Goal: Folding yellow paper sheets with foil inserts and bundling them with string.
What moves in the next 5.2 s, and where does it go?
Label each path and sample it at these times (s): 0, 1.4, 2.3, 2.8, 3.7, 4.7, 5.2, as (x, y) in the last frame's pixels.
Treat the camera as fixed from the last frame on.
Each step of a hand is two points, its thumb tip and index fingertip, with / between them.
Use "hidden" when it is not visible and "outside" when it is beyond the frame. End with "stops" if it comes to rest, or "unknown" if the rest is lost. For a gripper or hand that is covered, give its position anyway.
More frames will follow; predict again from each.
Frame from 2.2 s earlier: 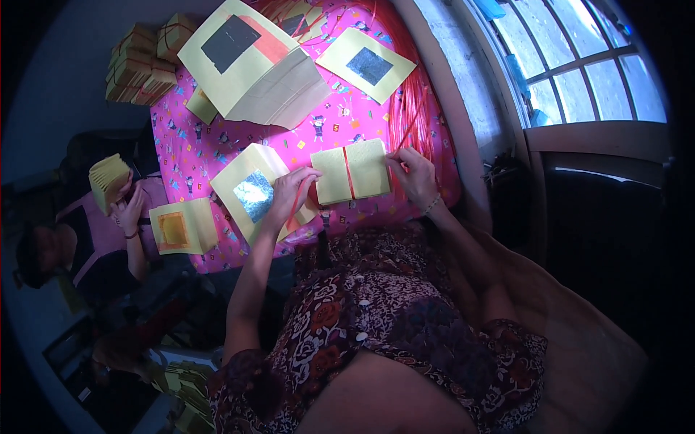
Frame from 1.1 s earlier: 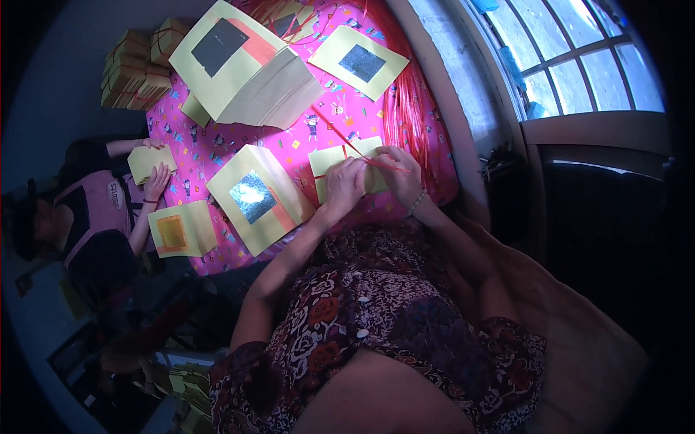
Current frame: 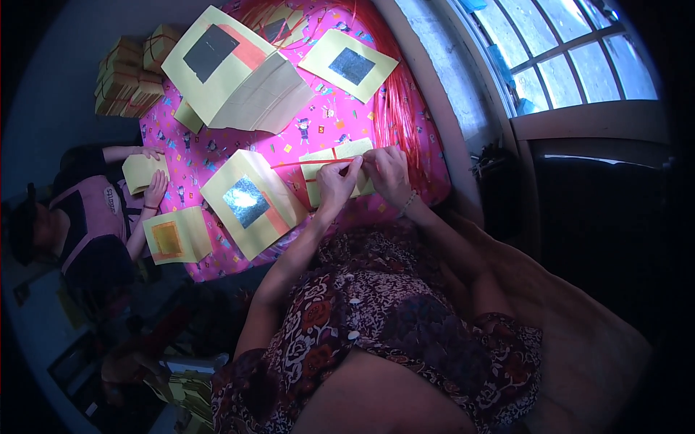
red plastic string: (345, 161) (360, 166) (357, 163) (363, 169) (359, 174) (356, 168) (344, 174)
left hand: (360, 160)/(355, 166) (361, 167)/(365, 162) (363, 166)/(358, 164) (370, 168)/(370, 168) (362, 170)/(364, 163) (347, 173)/(344, 170) (310, 177)/(299, 169)
right hand: (367, 164)/(367, 155) (383, 166)/(385, 163) (368, 169)/(366, 160) (372, 176)/(375, 173) (370, 171)/(372, 168) (382, 168)/(386, 160) (373, 177)/(373, 167)

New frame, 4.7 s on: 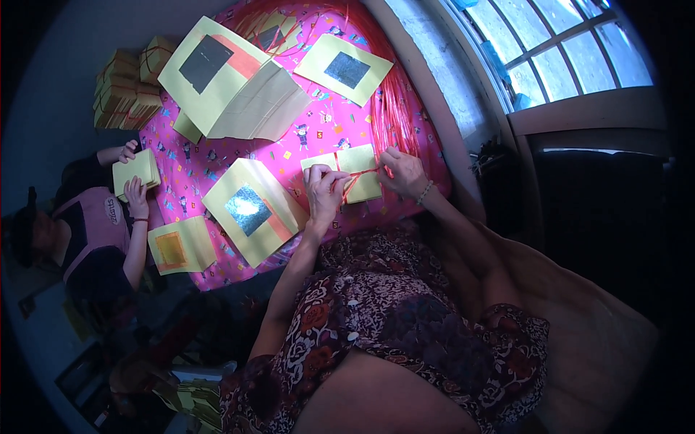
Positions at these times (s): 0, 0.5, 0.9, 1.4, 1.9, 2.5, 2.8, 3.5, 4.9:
bundle of folded yellow paper: (341, 176) (342, 180) (350, 118) (340, 62) (336, 62) (372, 57) (348, 73) (353, 73) (356, 76)
red plastic string: (356, 174) (345, 180) (357, 117) (350, 58) (343, 59) (375, 57) (353, 76) hidden (363, 84)
left hand: (347, 179)/(345, 176) (311, 184)/(299, 176) (331, 144)/(328, 137) (366, 92)/(335, 97) (338, 105)/(318, 113) (368, 89)/(354, 96) (347, 107)/(325, 106) (376, 93)/(343, 70) (353, 84)/(334, 89)
right hand: (382, 173)/(386, 165) (374, 183)/(373, 172) (386, 97)/(383, 90) (354, 32)/(353, 41) (351, 48)/(350, 52) (410, 51)/(394, 53) (384, 72)/(370, 72) (329, 56)/(326, 37) (389, 62)/(376, 74)

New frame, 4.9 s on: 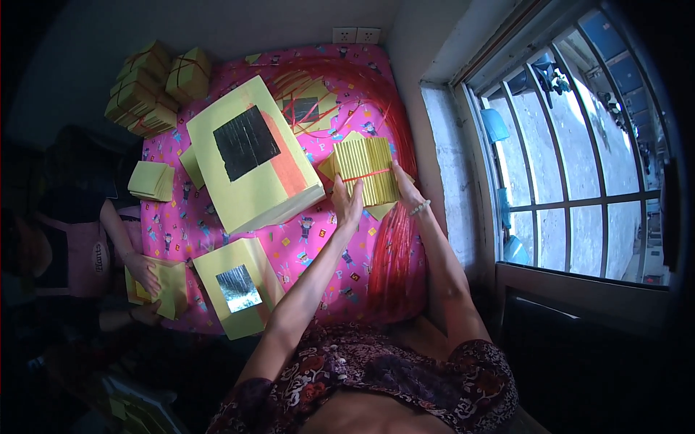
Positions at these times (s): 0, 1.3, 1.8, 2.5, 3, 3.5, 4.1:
bundle of folded yellow paper: (364, 173) (363, 221) (355, 236) (175, 227) (180, 197) (186, 194) (187, 189)
red plastic string: (365, 175) (364, 221) (358, 238) (174, 213) (170, 201) (178, 178) (176, 173)
left hand: (359, 178)/(338, 172) (342, 220)/(325, 205) (332, 236)/(316, 218) (162, 257)/(171, 234) (169, 224)/(180, 202) (171, 222)/(187, 201) (171, 216)/(186, 197)
right hand: (393, 160)/(377, 165) (381, 210)/(382, 201) (373, 242)/(371, 217) (185, 274)/(161, 225) (183, 231)/(165, 195) (202, 256)/(193, 236) (285, 277)/(278, 268)

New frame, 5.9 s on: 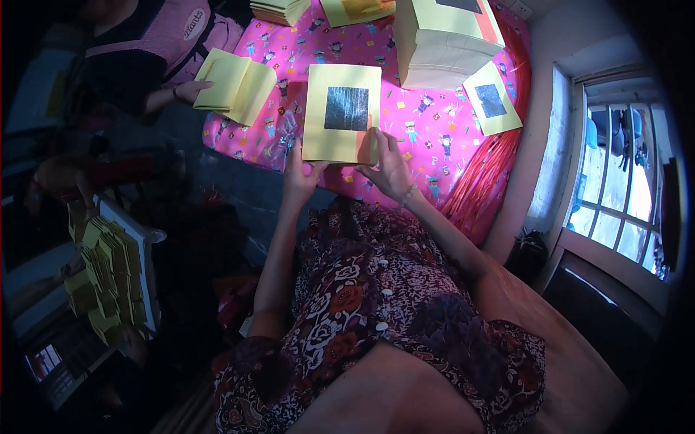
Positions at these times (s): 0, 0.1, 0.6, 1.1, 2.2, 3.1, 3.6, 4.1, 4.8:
yellow foil paper sheets: hidden hidden hidden (343, 113) (341, 111) (341, 107) (342, 97) stops
left hand: (326, 163)/(304, 139) (324, 159)/(302, 132) (335, 164)/(336, 144) (337, 162)/(337, 150) (335, 157)/(335, 152) (315, 141)/(319, 133) (315, 112)/(309, 107) (316, 108)/(306, 99) (317, 107)/(305, 96)
right hand: (359, 166)/(376, 127) (367, 166)/(383, 126) (366, 167)/(376, 133) (366, 164)/(367, 152) (363, 156)/(365, 153) (367, 149)/(364, 129) (371, 112)/(376, 113) (371, 106)/(378, 113) (370, 102)/(381, 111)

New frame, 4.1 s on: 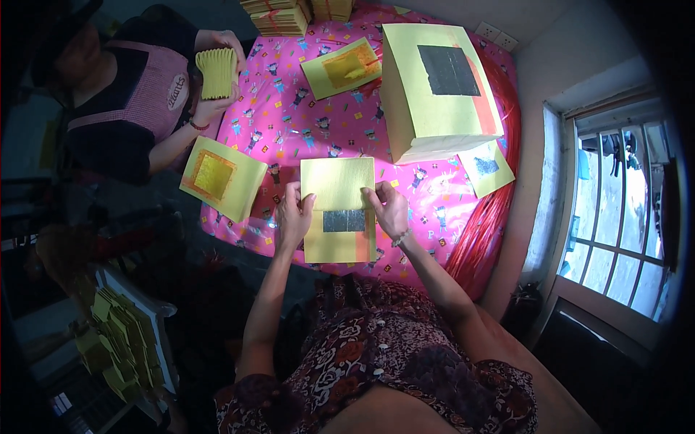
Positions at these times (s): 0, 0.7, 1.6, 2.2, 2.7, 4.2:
yellow foil paper sheets: (338, 184) (338, 183) (337, 179) (338, 181) (338, 183) (396, 188)
left hand: (312, 196)/(301, 187) (312, 194)/(299, 183) (338, 197)/(320, 192) (328, 200)/(311, 185) (314, 204)/(312, 191) (339, 223)/(324, 201)
right hand: (366, 190)/(374, 194) (365, 186)/(376, 192) (354, 194)/(360, 192) (352, 203)/(358, 200) (359, 207)/(364, 203) (419, 203)/(423, 190)

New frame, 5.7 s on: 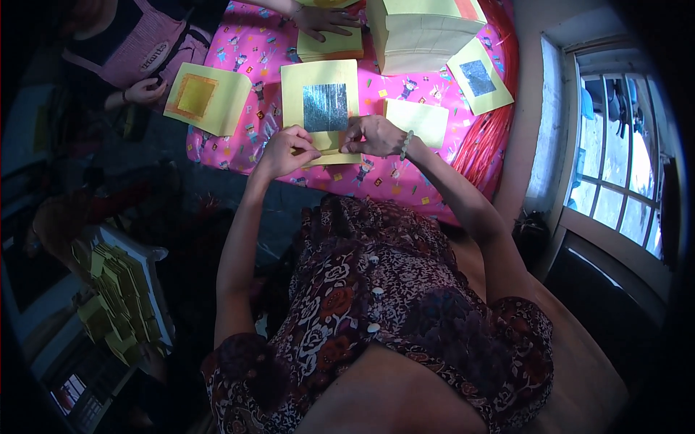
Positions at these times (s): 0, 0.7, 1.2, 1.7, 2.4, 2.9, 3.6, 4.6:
yellow foil paper sheets: (321, 109) (322, 107) (317, 98) (321, 93) stops
left hand: (316, 156)/(313, 151) (308, 156)/(307, 143) (294, 116)/(289, 109) (295, 104)/(281, 92) (295, 104)/(286, 95) (303, 106)/(294, 102) (320, 114)/(297, 102) (295, 114)/(292, 102)
right hand: (346, 151)/(347, 147) (346, 145)/(347, 142) (348, 125)/(353, 110) (348, 103)/(361, 107) (348, 103)/(363, 109) (349, 103)/(359, 98) (340, 118)/(345, 113) (347, 118)/(346, 105)

